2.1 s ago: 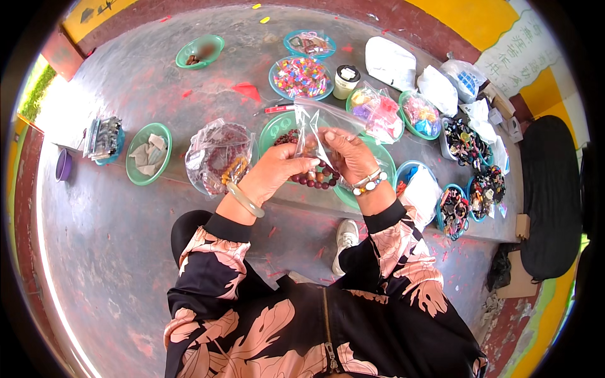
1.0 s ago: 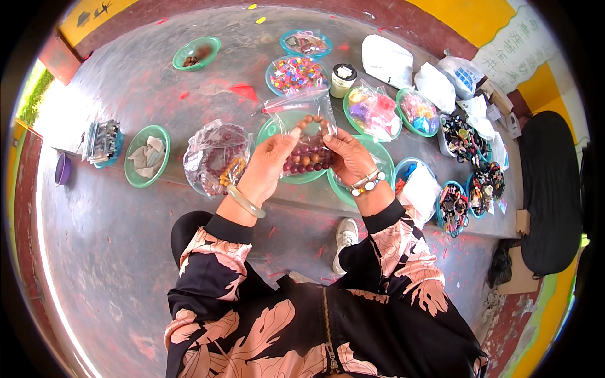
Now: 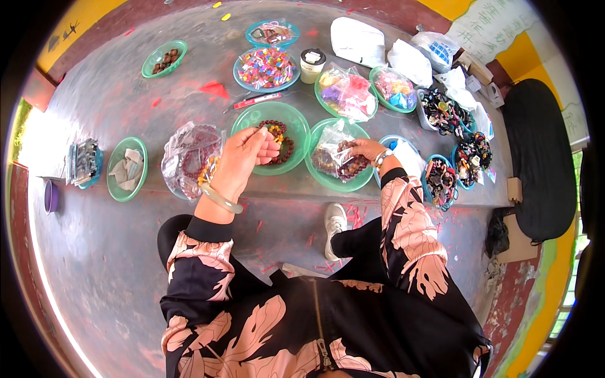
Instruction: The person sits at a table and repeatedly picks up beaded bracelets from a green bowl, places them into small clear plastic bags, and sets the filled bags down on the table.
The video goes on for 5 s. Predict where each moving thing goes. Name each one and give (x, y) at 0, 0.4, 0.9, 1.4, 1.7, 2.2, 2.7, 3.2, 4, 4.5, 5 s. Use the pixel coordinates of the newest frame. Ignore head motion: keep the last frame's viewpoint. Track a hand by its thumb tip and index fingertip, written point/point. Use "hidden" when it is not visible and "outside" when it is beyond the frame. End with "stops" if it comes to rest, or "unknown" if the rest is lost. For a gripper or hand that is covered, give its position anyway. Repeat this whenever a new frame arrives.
small clear zip bag: hidden hidden hidden hidden hidden (407, 125) (295, 144) (280, 137) (281, 156) (283, 158) (276, 153)
left hand: (260, 131)/(268, 140) (263, 136)/(270, 144) (264, 138)/(272, 144) (271, 140)/(275, 148) (273, 141)/(278, 149) (278, 142)/(281, 151) (273, 143)/(276, 144) (280, 150)/(281, 150) (279, 160)/(282, 159) (275, 156)/(282, 154) (267, 155)/(265, 151)
right hand: (347, 151)/(340, 146) (356, 123)/(355, 113) (403, 136)/(401, 136) (401, 167)/(402, 169) (400, 165)/(402, 167) (404, 131)/(405, 131) (306, 145)/(300, 146) (289, 147)/(282, 146) (278, 150)/(284, 155) (278, 150)/(285, 154) (282, 153)/(287, 151)

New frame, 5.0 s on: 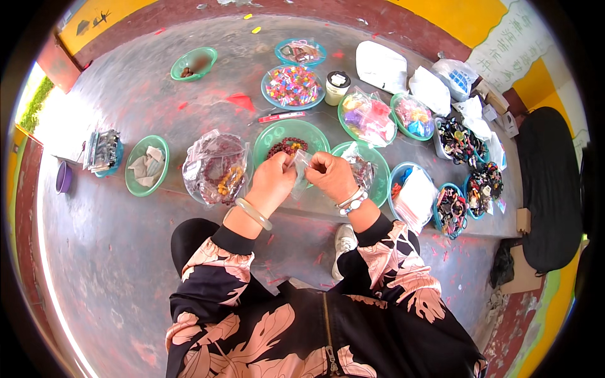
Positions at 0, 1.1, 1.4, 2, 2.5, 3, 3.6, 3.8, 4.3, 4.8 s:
small clear zip bag: (302, 169) (303, 174) (303, 176) (295, 173) (285, 169) (283, 155) (293, 156) (291, 155) (313, 158) (323, 165)
left hand: (293, 170)/(291, 166) (291, 175)/(296, 164) (287, 179)/(291, 173) (279, 164)/(279, 163) (276, 163)/(277, 162) (298, 175)/(300, 167) (311, 192)/(305, 191) (311, 182)/(305, 182) (322, 198)/(317, 197) (327, 199)/(319, 197)
right hand: (307, 170)/(313, 169) (315, 182)/(311, 178) (318, 175)/(315, 170) (313, 168)/(314, 166) (295, 176)/(288, 168) (286, 181)/(274, 159) (299, 157)/(297, 141) (294, 170)/(287, 147) (298, 162)/(295, 143) (305, 164)/(300, 142)

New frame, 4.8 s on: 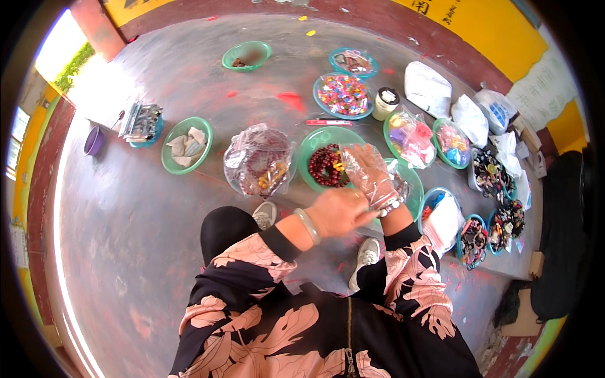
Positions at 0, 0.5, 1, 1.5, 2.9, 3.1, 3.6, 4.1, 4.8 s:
small clear zip bag: (368, 176) (359, 177) (350, 177) (328, 167) (328, 146) (309, 138) (297, 164) (299, 164) (335, 168)
dark red bead bracelet: hidden hidden hidden hidden hidden hidden hidden (340, 154) (348, 139)
left hand: (368, 209)/(361, 206) (331, 153)/(339, 158) (308, 147)/(318, 149) (296, 140)/(303, 142) (312, 151)/(313, 150) (294, 132)/(293, 130) (291, 142)/(288, 144) (295, 144)/(291, 145) (326, 152)/(322, 153)
right hand: (350, 172)/(347, 150) (342, 179)/(336, 155) (339, 184)/(332, 159) (350, 213)/(331, 173) (337, 186)/(323, 149) (369, 149)/(358, 136) (345, 162)/(347, 155) (344, 153)/(347, 151) (359, 129)/(357, 129)

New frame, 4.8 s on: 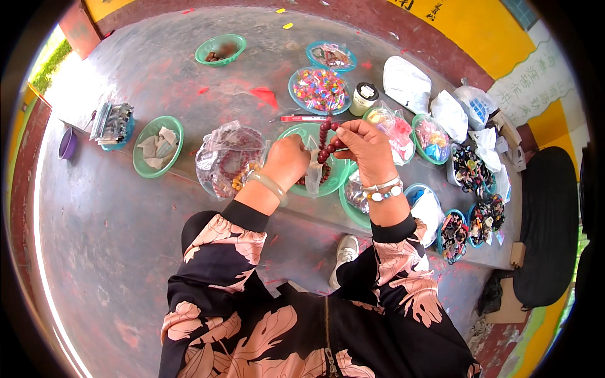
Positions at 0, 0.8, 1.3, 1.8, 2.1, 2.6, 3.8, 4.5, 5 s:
small clear zip bag: (313, 168) (319, 164) (313, 167) (289, 140) (288, 141) (286, 144) (315, 169) (325, 142) (346, 123)
dark red bead bracelet: (328, 140) (326, 147) (308, 173) (294, 156) (289, 157) (288, 161) (315, 180) (315, 165) (333, 156)
yellow bead bracelet: (317, 158) (317, 158) (317, 158) (317, 158) (316, 158) (320, 153) (332, 161) (324, 159) (334, 144)
left hand: (304, 152)/(299, 152) (306, 145)/(307, 150) (312, 150)/(313, 156) (276, 123)/(280, 129) (277, 121)/(280, 129) (277, 127)/(278, 135) (319, 152)/(320, 158) (310, 119)/(316, 124) (314, 130)/(315, 133)
right hand: (340, 129)/(338, 129) (336, 138)/(337, 138) (325, 145)/(326, 144) (334, 149)/(334, 147) (320, 166)/(319, 158) (326, 152)/(328, 153) (336, 152)/(333, 150) (322, 173)/(326, 154) (341, 143)/(332, 137)

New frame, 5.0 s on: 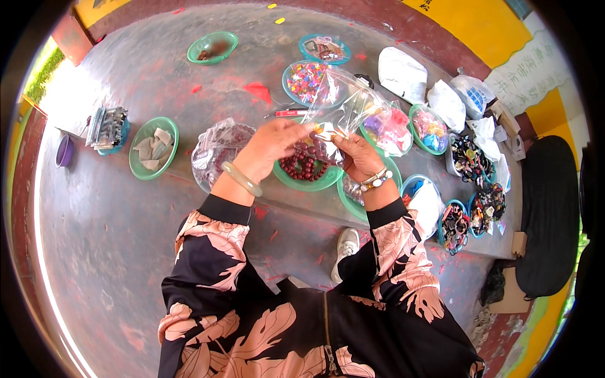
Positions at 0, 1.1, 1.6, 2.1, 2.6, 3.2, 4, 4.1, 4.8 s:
small clear zip bag: (340, 115) (323, 125) (310, 134) (308, 134) (314, 127) (334, 142) (341, 133) (341, 133) (333, 132)
dark red bead bracelet: (328, 149) (318, 156) (312, 162) (312, 155) (319, 148) (324, 167) (325, 161) (325, 161) (323, 155)
yellow bead bracelet: (328, 138) (323, 139) (320, 142) (315, 135) (314, 132) (338, 146) (343, 138) (341, 137) (340, 132)
left hand: (307, 124)/(309, 127) (311, 131)/(320, 132) (308, 143)/(315, 138) (303, 134)/(307, 134) (297, 123)/(308, 120) (318, 136)/(324, 144) (321, 143)/(323, 146) (321, 143)/(324, 147) (313, 140)/(315, 139)
right hand: (336, 136)/(327, 130) (345, 130)/(339, 132) (335, 134)/(331, 135) (326, 152)/(320, 140) (336, 151)/(329, 136) (345, 130)/(340, 130) (348, 129)/(349, 123) unknown

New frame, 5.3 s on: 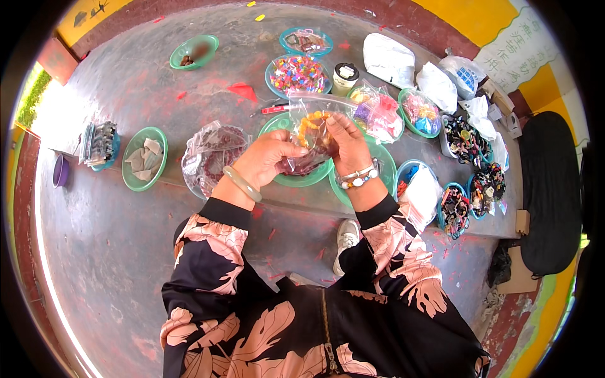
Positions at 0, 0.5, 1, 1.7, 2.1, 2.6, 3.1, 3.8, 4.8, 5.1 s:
small clear zip bag: (313, 133) (307, 134) (307, 131) (306, 138) (323, 138) (369, 140) (364, 161) (363, 165) (373, 172) (373, 172)
dark red bead bracelet: (305, 161) (299, 160) (306, 154) (308, 159) (313, 164) (362, 164) (358, 169) (355, 173) (368, 182) (368, 182)
yellow bead bracelet: (315, 130) (308, 128) (307, 120) (305, 125) (324, 126) (371, 131) (372, 154) (370, 157) (376, 163) (376, 163)
left hand: (303, 147)/(307, 140) (301, 138)/(307, 131) (296, 133)/(304, 121) (302, 132)/(310, 121) (304, 133)/(309, 128) (311, 126)/(317, 132) (314, 126)/(318, 135) (313, 131)/(317, 141) (317, 144)/(318, 153) (319, 144)/(319, 151)
right hand: (331, 120)/(325, 115) (330, 118)/(314, 116) (323, 126)/(319, 116) (331, 123)/(316, 120) (340, 120)/(329, 114) (382, 120)/(371, 115) (380, 156)/(371, 152) (365, 164)/(381, 154) (415, 210)/(421, 204) (418, 199)/(421, 200)

